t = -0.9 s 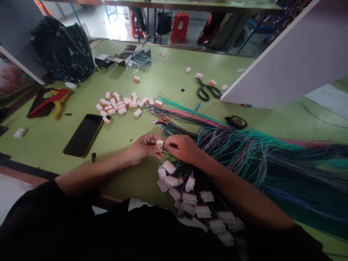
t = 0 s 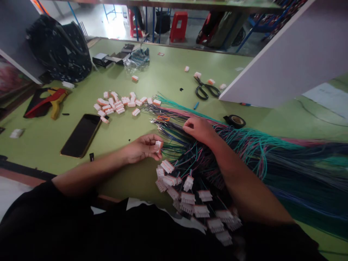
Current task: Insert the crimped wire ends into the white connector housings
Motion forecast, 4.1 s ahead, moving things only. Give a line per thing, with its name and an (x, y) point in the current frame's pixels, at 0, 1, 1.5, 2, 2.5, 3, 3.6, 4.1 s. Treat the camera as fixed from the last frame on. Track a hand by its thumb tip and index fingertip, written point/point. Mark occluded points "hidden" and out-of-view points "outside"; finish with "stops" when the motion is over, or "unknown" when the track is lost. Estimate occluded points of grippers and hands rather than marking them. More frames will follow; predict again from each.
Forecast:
dark crimped wire: (183, 128) (172, 133) (164, 136) (166, 141) (165, 141) (163, 142) hidden hidden

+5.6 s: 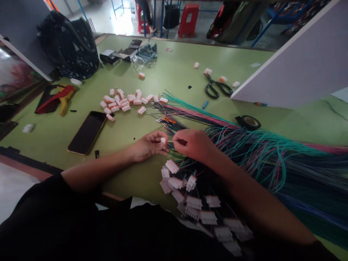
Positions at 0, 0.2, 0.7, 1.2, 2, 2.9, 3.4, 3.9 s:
pink crimped wire: hidden hidden hidden (197, 114) (174, 139) (174, 137) (170, 140) (184, 139)
right hand: (177, 140)/(176, 145) (176, 140)/(176, 146) (174, 142)/(175, 146) (194, 118)/(191, 121) (178, 141)/(174, 140) (178, 137)/(179, 141) (172, 140)/(173, 145) unknown

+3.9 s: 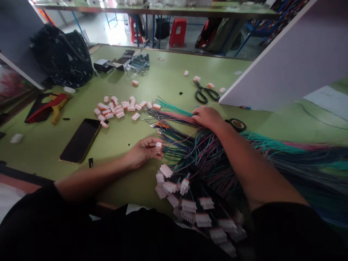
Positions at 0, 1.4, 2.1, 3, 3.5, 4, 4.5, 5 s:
white connector housing: (159, 146) (157, 145) (157, 145) (159, 146) (164, 134) (206, 123) (216, 121) (216, 122)
teal crimped wire: hidden (171, 140) (167, 143) (165, 146) hidden hidden hidden hidden
left hand: (163, 148)/(162, 144) (161, 149)/(160, 143) (160, 148)/(159, 142) (162, 150)/(163, 143) (169, 140)/(168, 127) (211, 149)/(211, 134) (205, 140)/(203, 139) (191, 137)/(197, 134)

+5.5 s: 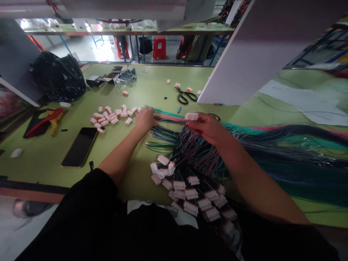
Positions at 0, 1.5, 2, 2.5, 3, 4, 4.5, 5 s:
white connector housing: (191, 117) (186, 116) (183, 115) (188, 115) (195, 123) (188, 124) (199, 118) (177, 112)
black tape roll: (214, 117) (210, 118) (199, 122) (186, 130) (187, 120) (180, 121) (195, 140) (186, 133)
left hand: (154, 119)/(159, 116) (181, 129)/(181, 130) (182, 127)/(179, 128) (182, 130)/(180, 129) (190, 128)/(183, 132) (183, 132)/(178, 125) (191, 150)/(188, 134) (182, 127)/(177, 134)
right hand: (184, 123)/(187, 122) (212, 117)/(213, 117) (202, 122)/(199, 119) (189, 132)/(184, 129) (189, 129)/(182, 126) (182, 125)/(183, 128) (188, 120)/(190, 123) (181, 131)/(179, 130)

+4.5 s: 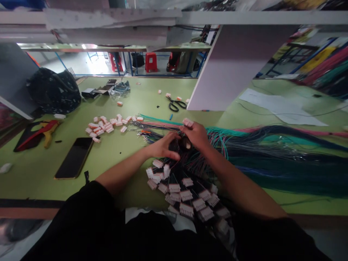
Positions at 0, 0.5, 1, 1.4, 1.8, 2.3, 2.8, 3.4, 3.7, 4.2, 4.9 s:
white connector housing: (188, 123) (168, 119) (165, 115) hidden hidden hidden hidden hidden hidden hidden (181, 162)
white connector housing: (124, 129) (124, 129) (124, 129) (124, 129) (124, 129) (133, 133) (143, 138) (147, 140) (146, 139) (147, 139) (143, 148)
black tape roll: (185, 143) (178, 137) (186, 124) (193, 114) (195, 120) stops
green crimped wire: hidden hidden hidden hidden hidden (146, 149) (153, 139) (155, 143) (155, 143) (155, 143) (152, 148)
left hand: (182, 152)/(179, 138) (173, 132)/(169, 138) (165, 129)/(165, 131) unknown
right hand: (179, 126)/(181, 128) (173, 136)/(171, 135) (177, 136)/(173, 138) (191, 115)/(192, 115) (154, 145)/(155, 145) (152, 152)/(149, 153) (152, 140)/(151, 141) (155, 142)/(157, 145) (157, 144)/(157, 146) (156, 142)/(157, 146) (158, 142)/(159, 144)

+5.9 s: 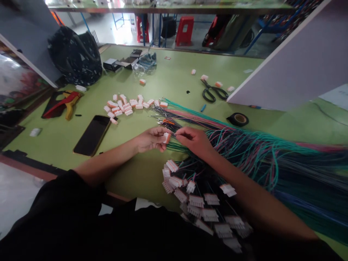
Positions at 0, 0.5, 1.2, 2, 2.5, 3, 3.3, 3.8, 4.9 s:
white connector housing: (166, 138) (168, 137) (169, 137) (170, 140) (169, 144) (169, 142) (169, 142) (168, 140) (169, 138)
blue crimped wire: (176, 134) (176, 140) (176, 141) (174, 143) (179, 146) (178, 144) (179, 145) hidden hidden
black crimped wire: hidden hidden hidden hidden hidden (196, 124) (190, 130) (175, 131) (177, 140)
left hand: (167, 140)/(171, 134) (169, 139)/(170, 133) (173, 138)/(171, 137) (175, 142)/(171, 139) (171, 147)/(171, 142) (171, 144)/(171, 139) (172, 143)/(171, 139) (172, 141)/(171, 137) (170, 141)/(172, 136)
right hand: (179, 136)/(178, 137) (179, 141)/(179, 145) (179, 143)/(179, 146) (175, 141)/(175, 146) (188, 138)/(186, 139) (196, 129)/(193, 128) (190, 130)/(190, 131) (178, 132)/(172, 131) (179, 142)/(180, 146)

